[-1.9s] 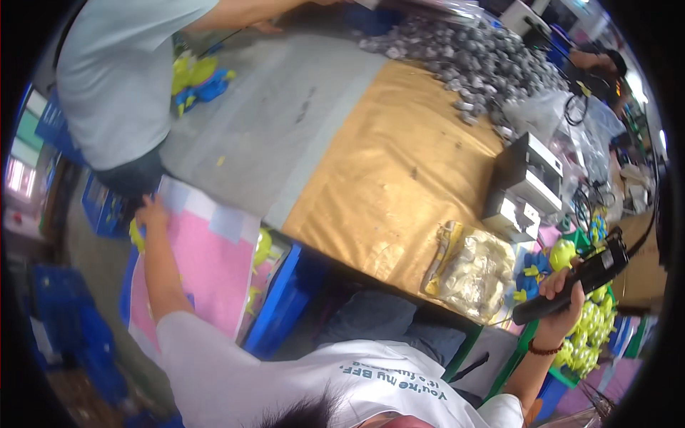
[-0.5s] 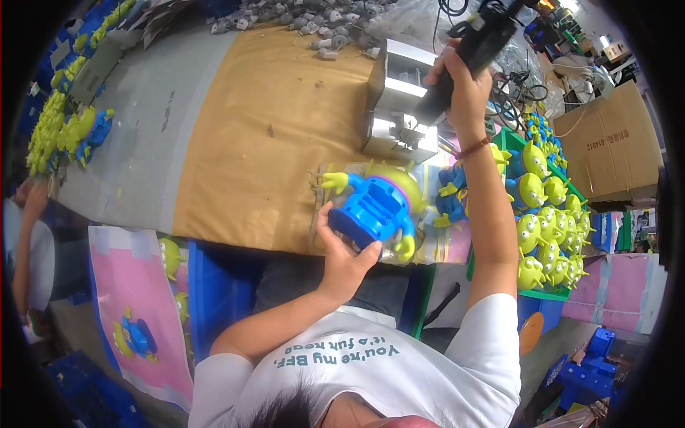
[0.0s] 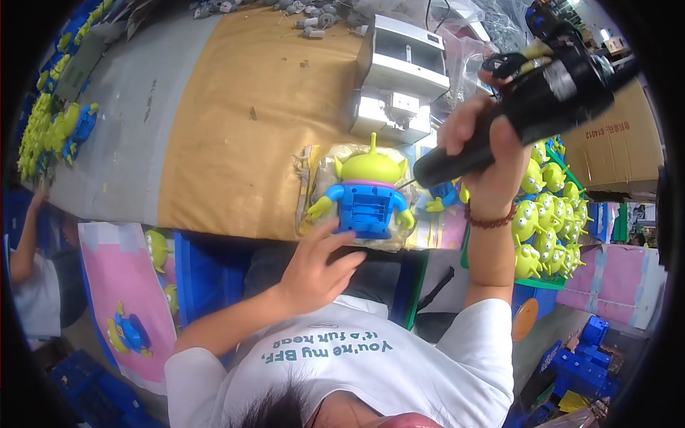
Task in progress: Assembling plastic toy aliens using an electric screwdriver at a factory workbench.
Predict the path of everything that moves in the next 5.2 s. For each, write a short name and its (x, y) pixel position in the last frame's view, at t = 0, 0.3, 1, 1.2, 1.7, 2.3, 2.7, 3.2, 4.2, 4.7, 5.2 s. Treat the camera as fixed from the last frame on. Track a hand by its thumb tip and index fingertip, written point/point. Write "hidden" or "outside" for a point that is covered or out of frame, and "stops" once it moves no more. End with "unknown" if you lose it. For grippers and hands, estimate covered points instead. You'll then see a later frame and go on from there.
black electric screwdriver: (519, 112) (501, 147) (479, 187) (477, 180) (492, 58) (466, 106) (429, 166) (439, 171) (481, 49) (490, 59) (484, 74)
left hand: (345, 273)/(359, 251) (368, 231)/(393, 208) (369, 224)/(389, 209) (371, 228)/(389, 208) (334, 212)/(324, 178) (327, 210)/(329, 183) (329, 209)/(330, 182) (327, 208)/(329, 185) (342, 236)/(328, 191) stops
right hand: (491, 123)/(481, 73) (466, 166)/(460, 95) (423, 217)/(431, 177) (425, 212)/(428, 163) (458, 44)/(462, 30) (450, 114)/(425, 54) (374, 203)/(378, 131) (380, 215)/(374, 166) (453, 36)/(459, 28) (462, 49)/(460, 37) (472, 54)/(452, 53)

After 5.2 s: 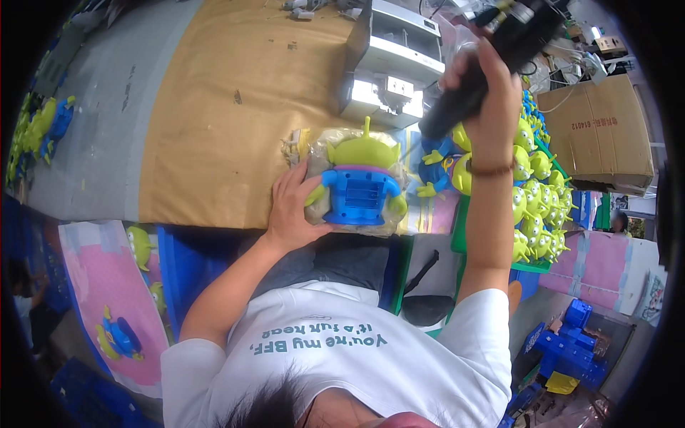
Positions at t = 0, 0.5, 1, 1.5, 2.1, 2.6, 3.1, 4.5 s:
black electric screwdriver: (492, 64) (495, 210) (483, 234) (533, 176) (448, 121) (452, 127) (561, 100) (459, 203)
left hand: (335, 222)/(319, 176) (335, 219)/(316, 175) (333, 221)/(318, 178) (336, 219)/(316, 177) (383, 73)/(373, 38) (385, 58)/(371, 38) (372, 64)/(365, 32) (335, 219)/(315, 177)
right hand: (483, 44)/(460, 41) (467, 231)/(456, 186) (422, 259)/(441, 219) (518, 170)/(510, 131) (405, 105)/(440, 92) (409, 112)/(454, 98) (545, 65)/(532, 49) (406, 236)/(409, 139)

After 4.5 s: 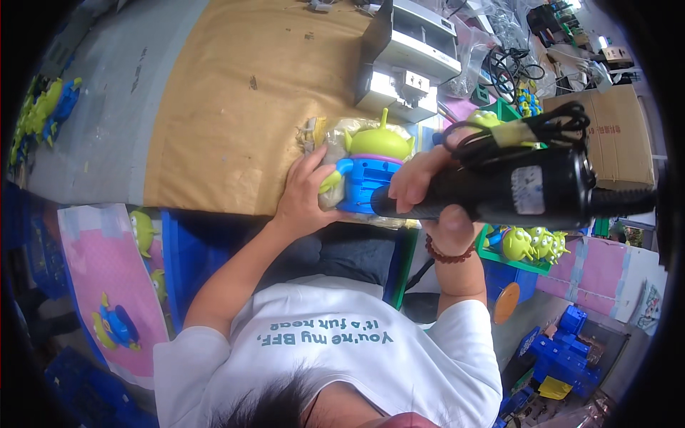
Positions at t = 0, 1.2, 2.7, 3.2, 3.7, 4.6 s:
black electric screwdriver: (487, 190) (567, 245) (481, 196) (482, 195) (559, 163) (542, 130)
green and blue toy alien: (371, 174) (372, 172) (59, 106) stops
green and blue toy alien: (115, 325) (115, 325) (115, 325) (114, 323) (129, 211) (376, 173)
left hand: (347, 209)/(331, 166) (361, 170)/(344, 172) (127, 263)/(113, 254) (114, 301)/(97, 327) (99, 237)/(112, 195) (367, 243)/(387, 223)
right hand: (438, 219)/(440, 128) (587, 270)/(583, 212) (508, 192)/(479, 159) (510, 191)/(480, 157) (577, 178)/(559, 118) (570, 147)/(506, 83)

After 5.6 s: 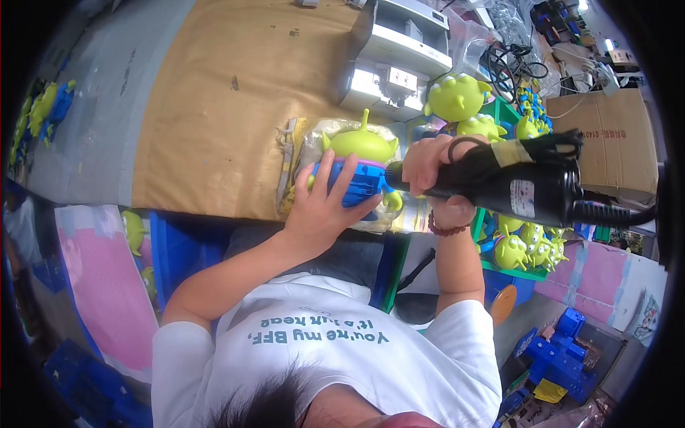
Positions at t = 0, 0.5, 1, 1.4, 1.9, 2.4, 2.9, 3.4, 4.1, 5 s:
black electric screwdriver: (490, 185) (520, 65) (505, 69) (469, 133) (447, 176) (434, 157) (516, 60) (514, 91) (487, 251) (535, 106)
left hand: (351, 206)/(379, 196) (319, 206)/(305, 162) (316, 189)/(313, 162) (315, 189)/(313, 164) (316, 192)/(313, 164) (330, 215)/(315, 166) stops
right hand: (451, 217)/(441, 160) (500, 44)/(484, 35) (529, 47)/(478, 12) (457, 155)/(416, 58) (363, 216)/(376, 175) (374, 196)/(365, 134) (511, 40)/(498, 22) (525, 71)/(487, 41) (452, 290)/(449, 220) (540, 96)/(510, 64)

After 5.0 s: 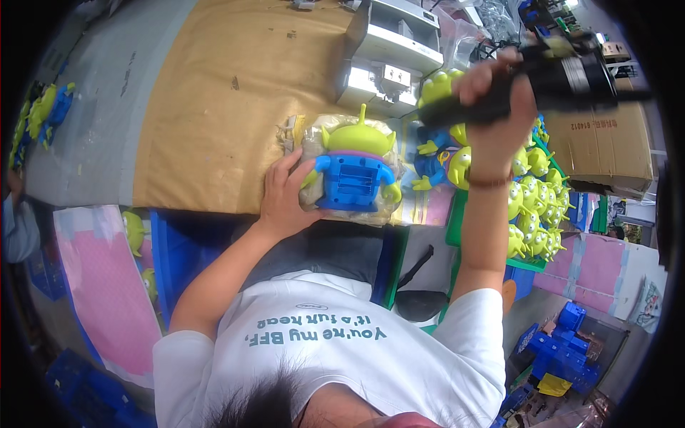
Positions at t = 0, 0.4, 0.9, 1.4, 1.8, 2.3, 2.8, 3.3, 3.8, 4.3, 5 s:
black electric screwdriver: (521, 91) (455, 25) (545, 35) (487, 28) (482, 38) (470, 182) (432, 219) (453, 61) (386, 69) (404, 62) (612, 165)
right hand: (524, 81)/(496, 55) (443, 5)/(436, 8) (514, 2)/(503, 8) (477, 9)/(464, 12) (488, 9)/(456, 5) (467, 214)/(421, 106) (376, 272)/(372, 205) (407, 59)/(400, 27) (348, 74)/(359, 49) (356, 72)/(376, 40) (638, 209)/(622, 119)

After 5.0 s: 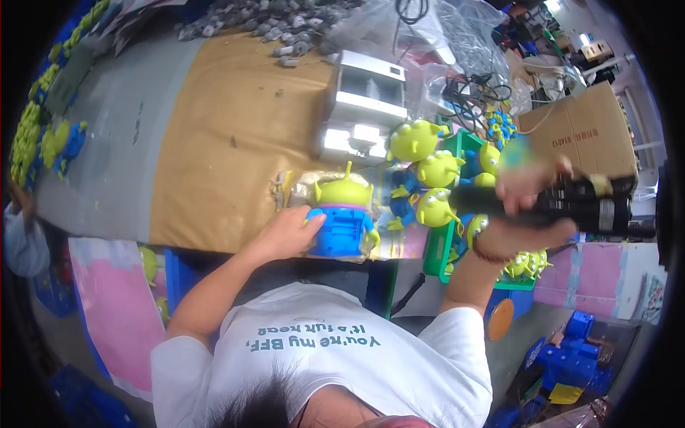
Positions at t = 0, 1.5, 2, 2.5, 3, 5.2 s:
black electric screwdriver: (546, 203) (417, 209) (443, 205) (451, 194) (433, 175) (332, 218)
green and blue toy alien: (342, 218) (63, 146) (63, 146) (63, 146) (63, 146) hidden
pink divider sheet: (116, 310) (116, 333) hidden outside outside hidden
blue crate of toy aliens: (171, 289) (171, 289) (171, 289) (171, 289) (171, 289) (144, 317)
left hand: (320, 219)/(309, 222) (162, 341)/(143, 328) unknown
right hand: (575, 239)/(562, 156) (447, 199)/(406, 174) (467, 189)/(432, 172) (471, 186)/(447, 170) (449, 165)/(431, 157) (338, 183)/(312, 173)

